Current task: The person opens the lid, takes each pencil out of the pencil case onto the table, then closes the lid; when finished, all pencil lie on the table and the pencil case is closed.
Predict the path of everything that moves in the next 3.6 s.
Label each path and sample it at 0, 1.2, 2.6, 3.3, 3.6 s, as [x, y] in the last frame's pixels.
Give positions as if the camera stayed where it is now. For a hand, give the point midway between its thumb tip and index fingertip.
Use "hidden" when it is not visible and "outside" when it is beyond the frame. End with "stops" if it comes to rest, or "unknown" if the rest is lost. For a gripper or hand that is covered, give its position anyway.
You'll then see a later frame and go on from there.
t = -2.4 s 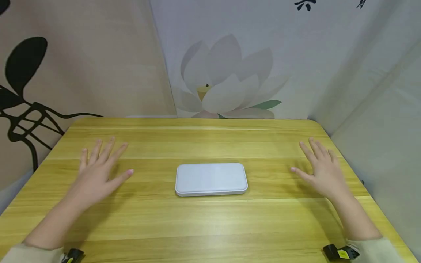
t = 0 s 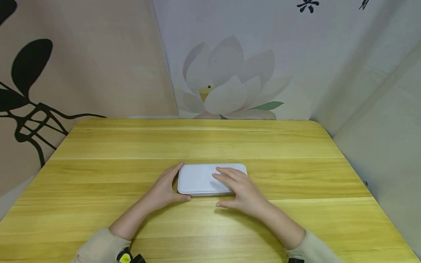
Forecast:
right hand: [211, 189] [209, 189] [211, 186] [219, 184] [226, 183]

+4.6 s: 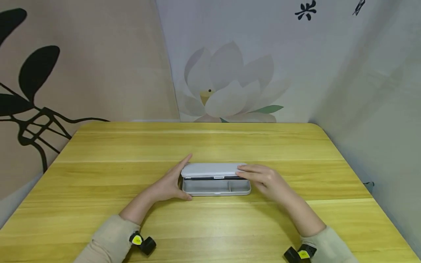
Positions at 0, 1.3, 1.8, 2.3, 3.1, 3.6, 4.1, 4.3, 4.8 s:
white pencil case lid: [215, 170] [215, 158] [215, 153] stops
right hand: [238, 175] [231, 159] [228, 153] [226, 150] [230, 152] [231, 174] [227, 176] stops

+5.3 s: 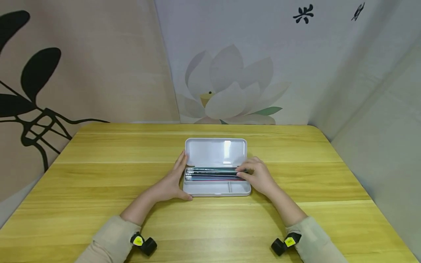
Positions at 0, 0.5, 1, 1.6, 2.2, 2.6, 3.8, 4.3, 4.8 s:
black pencil with eraser: [218, 172] [230, 172] [248, 175] [272, 173] [283, 171] stops
right hand: [233, 173] [246, 173] [263, 177] [286, 174] [294, 170] [295, 170] [295, 169] [293, 165] [273, 166]

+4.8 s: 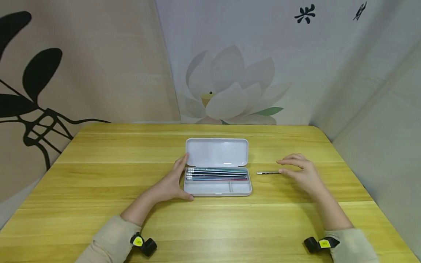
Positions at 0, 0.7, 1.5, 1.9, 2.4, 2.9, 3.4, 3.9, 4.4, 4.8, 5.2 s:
dark striped pencil with eraser: hidden hidden hidden [217, 174] [217, 174] [220, 174] [236, 175] [255, 179] [273, 178] [282, 178] [284, 177]
right hand: [274, 166] [241, 174] [234, 175] [235, 175] [236, 174] [241, 173] [253, 175] [273, 178] [289, 177] [297, 176] [301, 175]

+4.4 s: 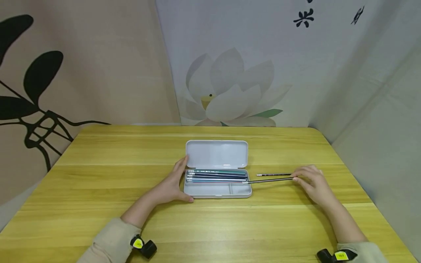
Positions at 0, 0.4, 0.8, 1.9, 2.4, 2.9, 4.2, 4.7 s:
dark striped pencil with eraser: [272, 180] [281, 179] [284, 179] stops
right hand: [289, 178] [297, 177] [300, 177] [301, 176] [301, 174] [287, 173] [237, 178] [235, 178]

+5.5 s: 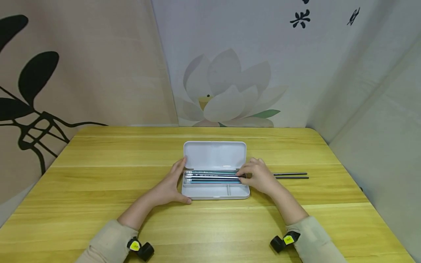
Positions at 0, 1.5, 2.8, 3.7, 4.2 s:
blue-purple pencil with eraser: [216, 176] [229, 174] [276, 178] [282, 180] [282, 179]
right hand: [234, 178] [247, 175] [293, 179] [298, 179] [298, 178]

